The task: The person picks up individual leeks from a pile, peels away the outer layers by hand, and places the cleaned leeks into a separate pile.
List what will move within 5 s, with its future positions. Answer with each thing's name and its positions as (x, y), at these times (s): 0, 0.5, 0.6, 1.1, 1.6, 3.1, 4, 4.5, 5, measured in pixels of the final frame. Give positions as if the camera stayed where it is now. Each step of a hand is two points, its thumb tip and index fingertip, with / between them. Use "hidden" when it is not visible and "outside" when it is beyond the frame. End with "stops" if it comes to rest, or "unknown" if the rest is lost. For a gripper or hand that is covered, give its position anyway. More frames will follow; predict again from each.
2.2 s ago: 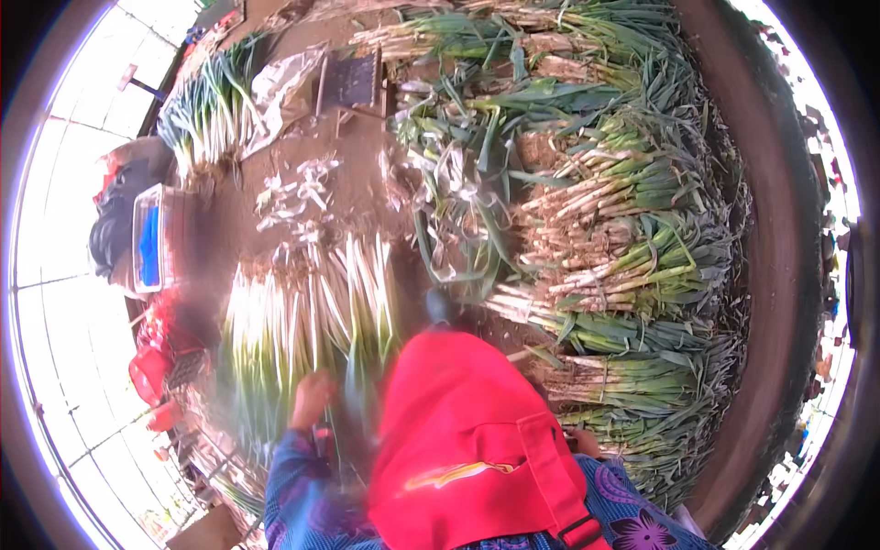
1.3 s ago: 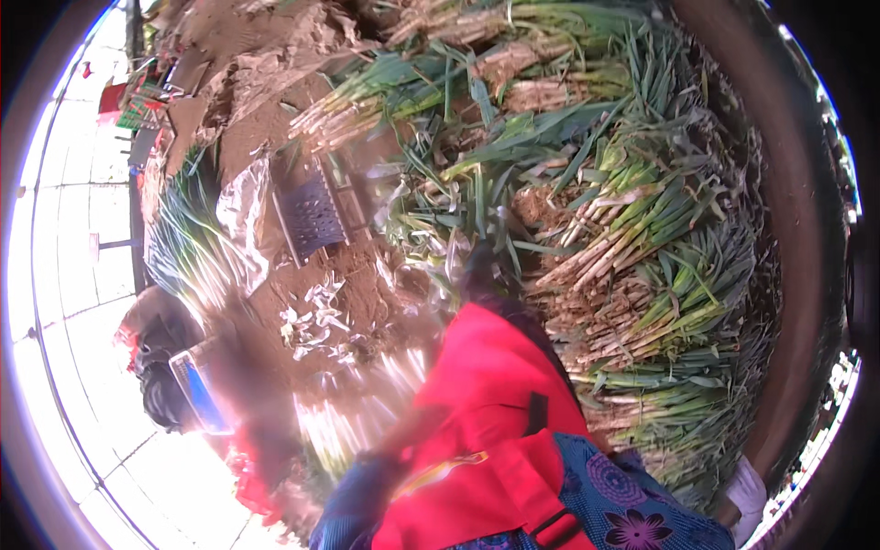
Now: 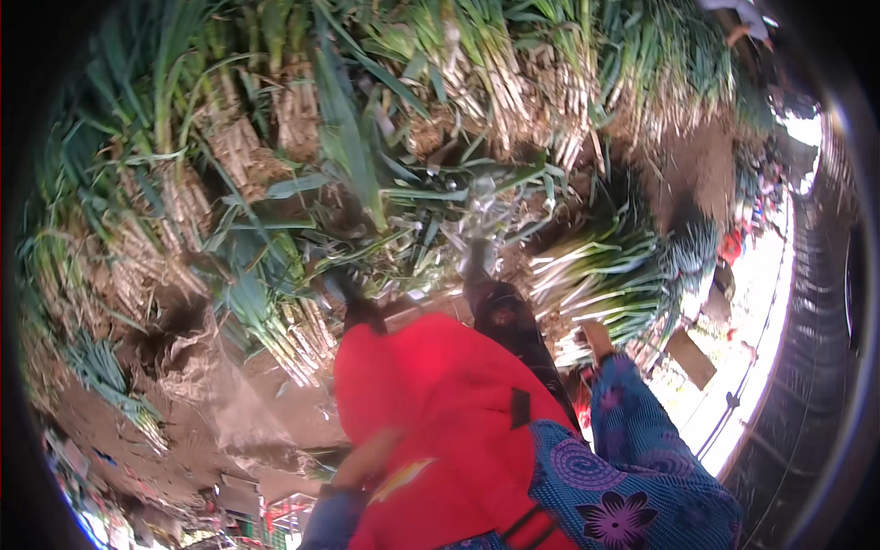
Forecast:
small bunch of unpeeled leeks: (344, 137) (344, 137) (344, 137) (344, 137) (353, 174) (399, 197) (234, 222) (265, 234) (265, 234)
large bunch of loose leek leaves: (447, 227) (447, 227) (447, 227) (432, 208) (436, 232) (438, 226) (438, 228) (474, 217) (468, 224)
left hand: (401, 448)/(403, 438) (360, 238)/(348, 212) (365, 208)/(370, 179) (428, 218)/(422, 197) (360, 210)/(352, 205) (414, 207)/(411, 199) (247, 229)/(226, 234) (466, 191)/(462, 166) (454, 221)/(447, 209)
right hand: (575, 323)/(575, 327) (478, 227)/(480, 222) (477, 199)/(479, 192) (456, 182)/(454, 178) (452, 213)/(452, 205) (416, 226)/(413, 221) (453, 270)/(455, 267) (462, 261)/(453, 257) (458, 245)/(450, 241)

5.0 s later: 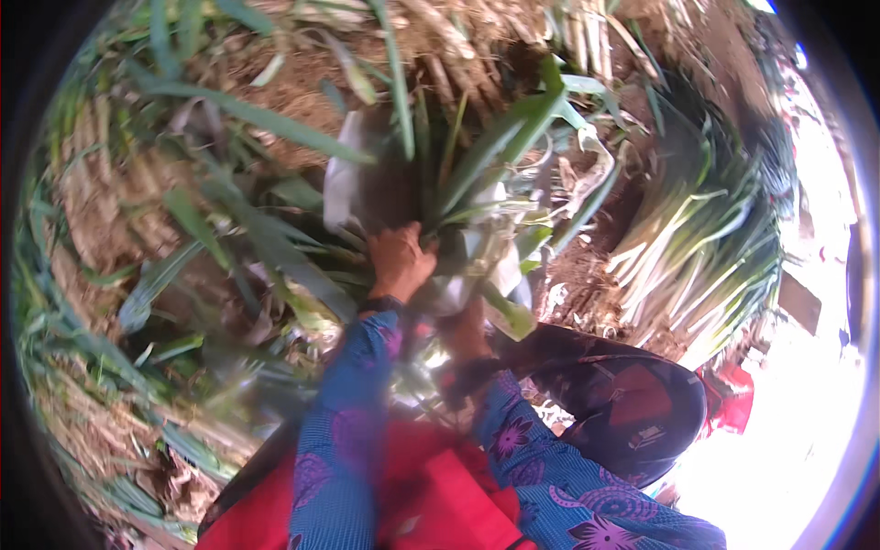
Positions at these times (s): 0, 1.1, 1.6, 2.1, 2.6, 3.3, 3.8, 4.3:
large bunch of loose leek leaves: (447, 247) (336, 305) (414, 304) hidden hidden hidden hidden hidden
handful of leek leaves and skins: hidden hidden hidden hidden (301, 293) (236, 214) (299, 279) (305, 309)
left hand: (436, 244)/(416, 225) (248, 340)/(251, 359) (403, 330)/(396, 329) unknown
right hand: (465, 285)/(451, 280) (407, 313)/(407, 279) (430, 323)/(429, 299) unknown

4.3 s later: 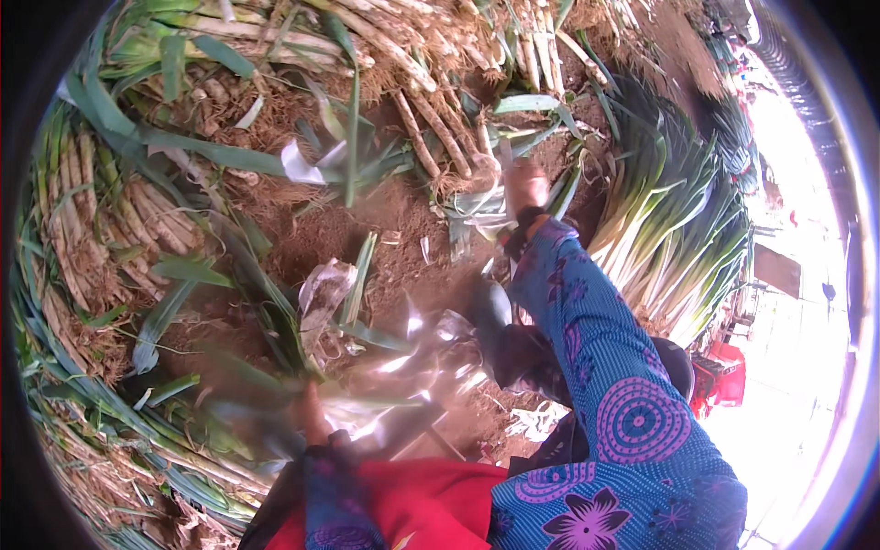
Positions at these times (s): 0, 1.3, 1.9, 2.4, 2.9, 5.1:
left hand: (308, 380)/(303, 379) (308, 384)/(300, 399) (317, 382)/(296, 397) (330, 369)/(322, 367) (304, 385)/(296, 385) (268, 475)/(252, 472)
right hand: (508, 166)/(516, 167) (489, 202)/(490, 203) (486, 176)/(491, 159) (392, 295)/(393, 287) (351, 370)/(350, 355) (415, 427)/(410, 416)

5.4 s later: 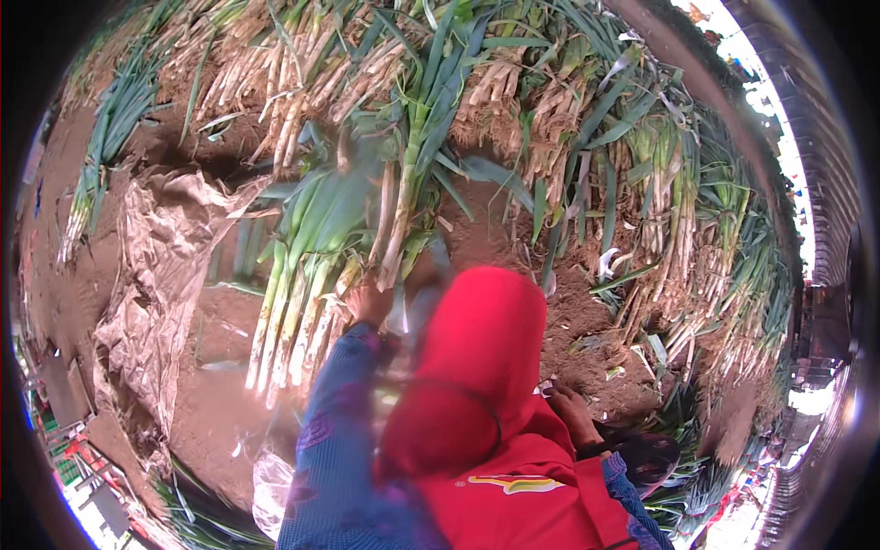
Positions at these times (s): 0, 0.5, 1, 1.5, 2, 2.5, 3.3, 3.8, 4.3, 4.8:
single leek: (410, 179) (449, 130) (548, 253) (603, 357) (631, 414) (686, 412) (638, 283) (640, 290) (632, 274) (633, 244)
left hand: (389, 288)/(370, 268) (458, 236)/(467, 245) (597, 368)/(585, 366) (521, 235)/(524, 195) (522, 316)/(507, 309) (674, 377)/(677, 377) (671, 288)/(674, 277) (602, 252)/(593, 230) (611, 318)/(614, 306) (651, 228)/(641, 215)
right hand: (553, 398)/(546, 393) (587, 343)/(570, 340) (577, 305)/(562, 313) (625, 429)/(609, 418) (651, 479)/(629, 462) (664, 482)/(653, 458) (624, 337)/(624, 322) (639, 353)/(624, 347) (637, 347)/(623, 334) (628, 313)/(617, 291)

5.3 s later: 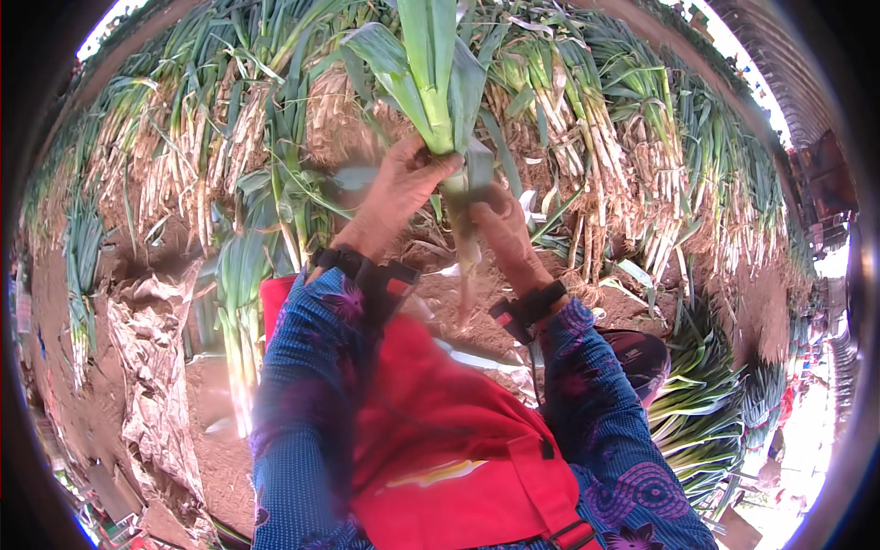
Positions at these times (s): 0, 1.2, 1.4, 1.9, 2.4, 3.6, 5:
single leek: (448, 168) (286, 151) (260, 166) (390, 164) (430, 170) (431, 166) (421, 185)
peeled leek leaf with pale sheath: (478, 172) (564, 253) (620, 292) hidden hidden hidden hidden
left hand: (460, 159)/(460, 135) (249, 135)/(248, 127) (222, 151)/(227, 145) (370, 134)/(377, 133) (433, 152)/(434, 146) (433, 150)/(441, 145) (420, 147)/(415, 142)
right hand: (475, 208)/(466, 202) (597, 261)/(599, 253) (648, 295)/(658, 297) (491, 220)/(489, 212) (452, 188)/(438, 190) (461, 212)/(456, 187) (469, 255)/(477, 252)

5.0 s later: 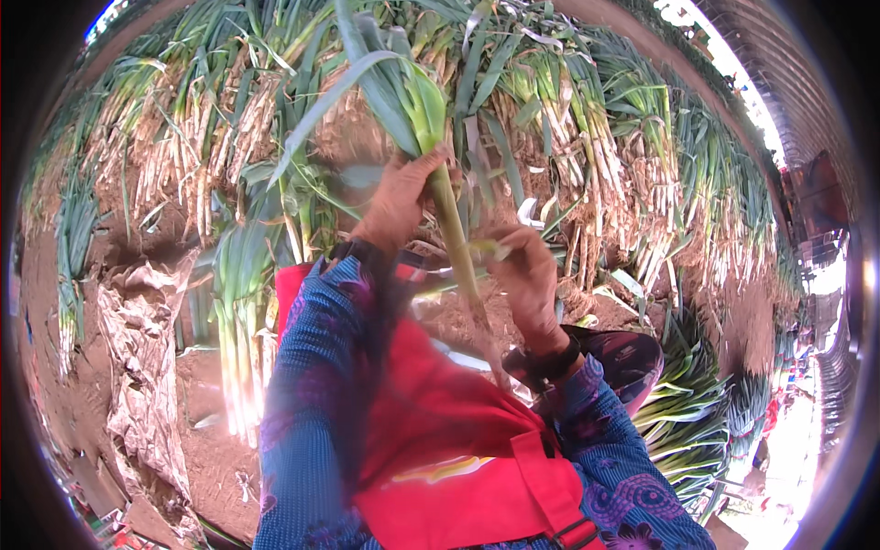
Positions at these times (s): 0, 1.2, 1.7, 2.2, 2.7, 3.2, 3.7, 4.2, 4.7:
single leek: (441, 186) (398, 161) (432, 169) (462, 180) (463, 195) (413, 160) (329, 153) (318, 153) (374, 175)
thin strip of leek skin: (484, 250) (568, 230) hidden hidden hidden hidden hidden hidden hidden
long white strip of leek skin: hidden hidden hidden hidden hidden (487, 231) (569, 270) (591, 302) (551, 281)
left hand: (444, 149)/(437, 143) (377, 130)/(377, 118) (424, 143)/(417, 127) (461, 159)/(457, 148) (470, 173)/(461, 158) (411, 124)/(382, 121) (276, 130)/(283, 130) (277, 141)/(297, 129) (340, 148)/(369, 145)
right hand: (489, 255)/(498, 252) (568, 258)/(568, 247) (441, 213)/(445, 200) (481, 222)/(479, 207) (477, 235)/(478, 231) (513, 219)/(520, 211) (649, 279)/(643, 272) (645, 248)/(638, 238) (459, 276)/(455, 276)

